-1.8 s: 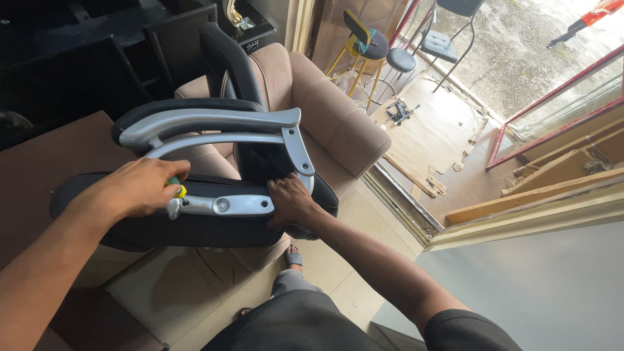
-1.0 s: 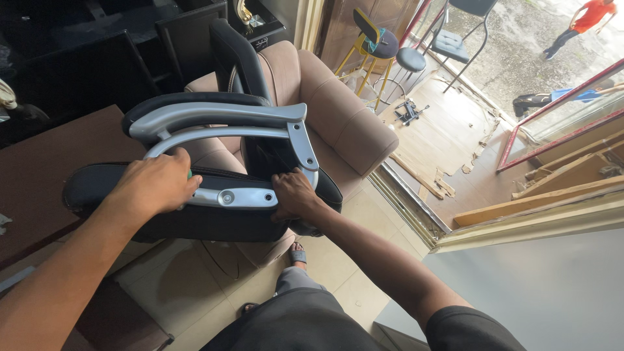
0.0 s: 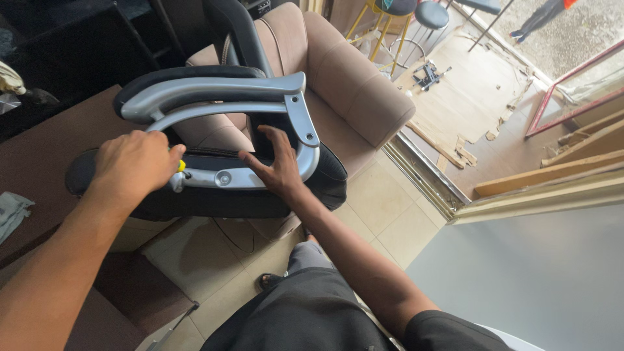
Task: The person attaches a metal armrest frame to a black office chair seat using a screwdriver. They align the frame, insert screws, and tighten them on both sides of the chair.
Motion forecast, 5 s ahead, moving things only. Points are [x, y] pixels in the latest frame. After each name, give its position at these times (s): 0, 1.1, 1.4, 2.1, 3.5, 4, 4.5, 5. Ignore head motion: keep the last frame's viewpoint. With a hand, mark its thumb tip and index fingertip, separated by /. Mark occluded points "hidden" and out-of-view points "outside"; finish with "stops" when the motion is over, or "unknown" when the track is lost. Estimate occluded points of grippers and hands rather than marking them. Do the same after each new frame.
green and yellow screwdriver: [180, 165] [179, 162] [173, 160] [181, 167] [162, 159] [172, 168] [160, 165] [199, 58]
black office chair with silver armrests: [236, 132] [247, 130] [243, 131] [241, 129] [224, 137] stops
left hand: [179, 151]/[158, 164] [175, 149]/[149, 162] [173, 153]/[166, 138] [176, 151]/[180, 154] [169, 149]/[163, 161] [189, 172]/[182, 168] [178, 164]/[180, 165] [169, 129]/[208, 128]
right hand: [240, 157]/[262, 128] [242, 161]/[262, 132] [234, 174]/[256, 166] [252, 170]/[260, 156] [248, 152]/[249, 136] [268, 162]/[267, 158] [280, 171]/[280, 166] [262, 169]/[264, 166]

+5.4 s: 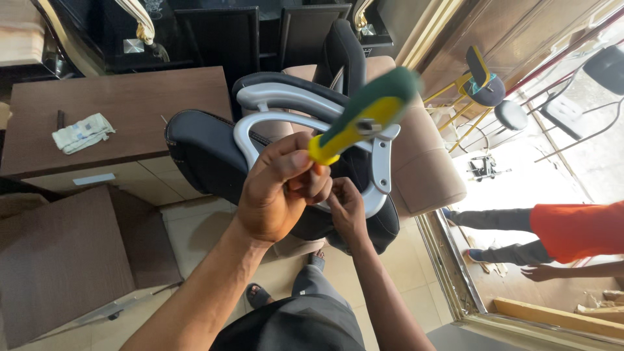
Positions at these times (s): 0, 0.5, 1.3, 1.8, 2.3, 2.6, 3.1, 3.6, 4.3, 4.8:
green and yellow screwdriver: [353, 125] [238, 161] [233, 153] [233, 153] [298, 212] [293, 203] [264, 174] [251, 172] [257, 172] [225, 162]
black office chair with silver armrests: [304, 141] [304, 141] [304, 141] [304, 141] [304, 141] [304, 141] [317, 149] [311, 149] [313, 154] [312, 149]
left hand: [301, 155]/[312, 172] [221, 184]/[237, 211] [218, 179]/[230, 206] [218, 177]/[228, 202] [270, 218]/[271, 236] [250, 187]/[258, 184] [264, 154]/[263, 167] [247, 151]/[252, 165] [260, 152]/[259, 166] [232, 162]/[230, 146]
right hand: [327, 190]/[327, 187] [456, 185]/[462, 178] [473, 200]/[477, 200] [404, 201]/[405, 194] [342, 196]/[321, 189] [320, 200]/[309, 202] [319, 205]/[321, 184] [315, 216]/[315, 188] [313, 219]/[316, 193] [310, 213]/[317, 186]

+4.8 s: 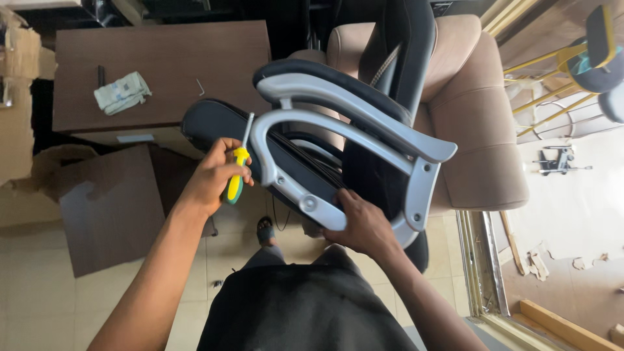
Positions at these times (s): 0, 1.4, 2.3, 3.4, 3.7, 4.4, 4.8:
green and yellow screwdriver: [239, 166] hidden hidden [279, 187] [284, 180] [271, 165] [255, 168]
black office chair with silver armrests: [341, 156] [343, 155] [340, 153] [342, 159] [341, 158] [331, 158] [314, 156]
left hand: [246, 168]/[246, 147] [301, 183]/[309, 177] [298, 194]/[285, 179] [290, 180]/[286, 168] [296, 182]/[312, 168] [288, 163]/[286, 165] [250, 151]/[250, 150]
right hand: [325, 234]/[338, 202] [317, 228]/[344, 189] [350, 246]/[358, 202] [342, 249]/[359, 224] [340, 249]/[359, 222] [326, 253]/[349, 217] [319, 259]/[341, 227]

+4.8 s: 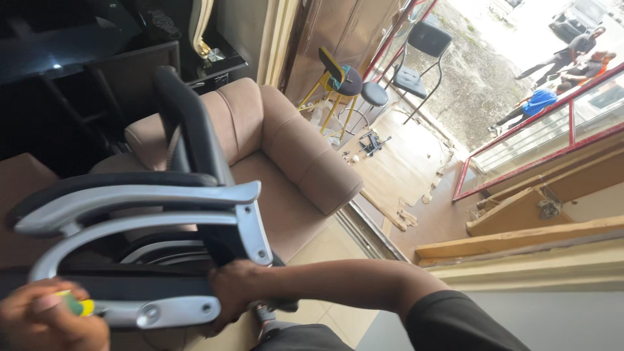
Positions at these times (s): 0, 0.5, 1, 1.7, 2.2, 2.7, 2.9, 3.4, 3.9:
green and yellow screwdriver: [78, 306] [67, 303] [77, 330] outside outside outside outside outside outside
black office chair with silver armrests: [161, 244] [166, 237] [186, 252] [196, 268] [195, 268] [191, 266] [188, 268] [185, 260] [185, 257]
left hand: [54, 296]/[64, 291] [51, 301]/[68, 290] [38, 334]/[44, 321] outside outside outside outside outside outside
right hand: [218, 338]/[234, 286] [223, 323]/[232, 290] [248, 341]/[250, 297] [247, 343]/[248, 306] [247, 340]/[247, 300] [245, 335]/[245, 300] [250, 330]/[244, 299] [256, 320]/[241, 299] [259, 316]/[243, 290]

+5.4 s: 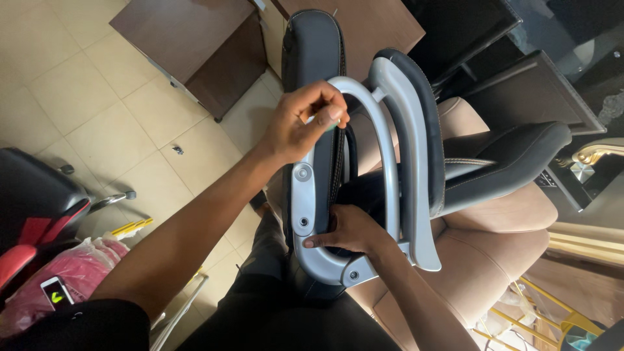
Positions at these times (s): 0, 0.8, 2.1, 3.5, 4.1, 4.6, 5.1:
green and yellow screwdriver: [331, 125] [324, 130] [306, 125] [306, 131] [314, 134] [328, 98] [333, 122]
left hand: [339, 108]/[343, 111] [338, 113]/[325, 134] [329, 104]/[329, 109] [312, 100]/[312, 98] [319, 113]/[316, 134] [318, 80]/[328, 86] [338, 91]/[336, 115]
right hand: [307, 250]/[321, 226] [303, 248]/[318, 225] [295, 249]/[317, 226] [295, 247]/[322, 229] [309, 246]/[333, 230] stops

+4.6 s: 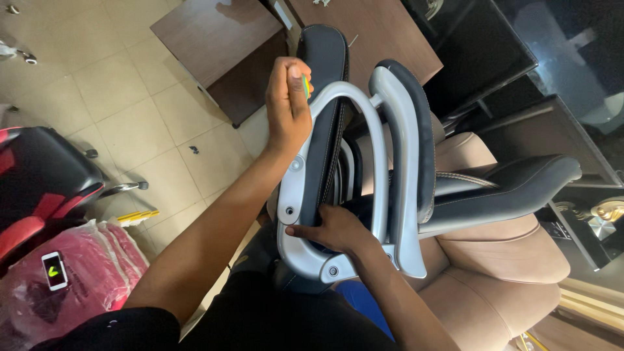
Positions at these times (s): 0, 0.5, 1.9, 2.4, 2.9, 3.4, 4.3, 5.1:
green and yellow screwdriver: [306, 89] [311, 112] [305, 111] [293, 100] [318, 91] [304, 91] [312, 97] [325, 89]
black office chair with silver armrests: [357, 179] [359, 178] [365, 176] [368, 175] [366, 174] [365, 171] stops
left hand: [296, 70]/[308, 79] [316, 83]/[316, 108] [312, 82]/[310, 118] [306, 80]/[308, 95] [315, 73]/[316, 84] [320, 82]/[314, 92] [318, 65]/[321, 77] [328, 64]/[326, 76]
right hand: [289, 233]/[315, 226] [292, 232]/[318, 225] [295, 228]/[321, 211] [296, 226]/[321, 207] [294, 222]/[316, 204] [294, 226]/[319, 209] [296, 223]/[316, 203] [296, 219]/[316, 202]

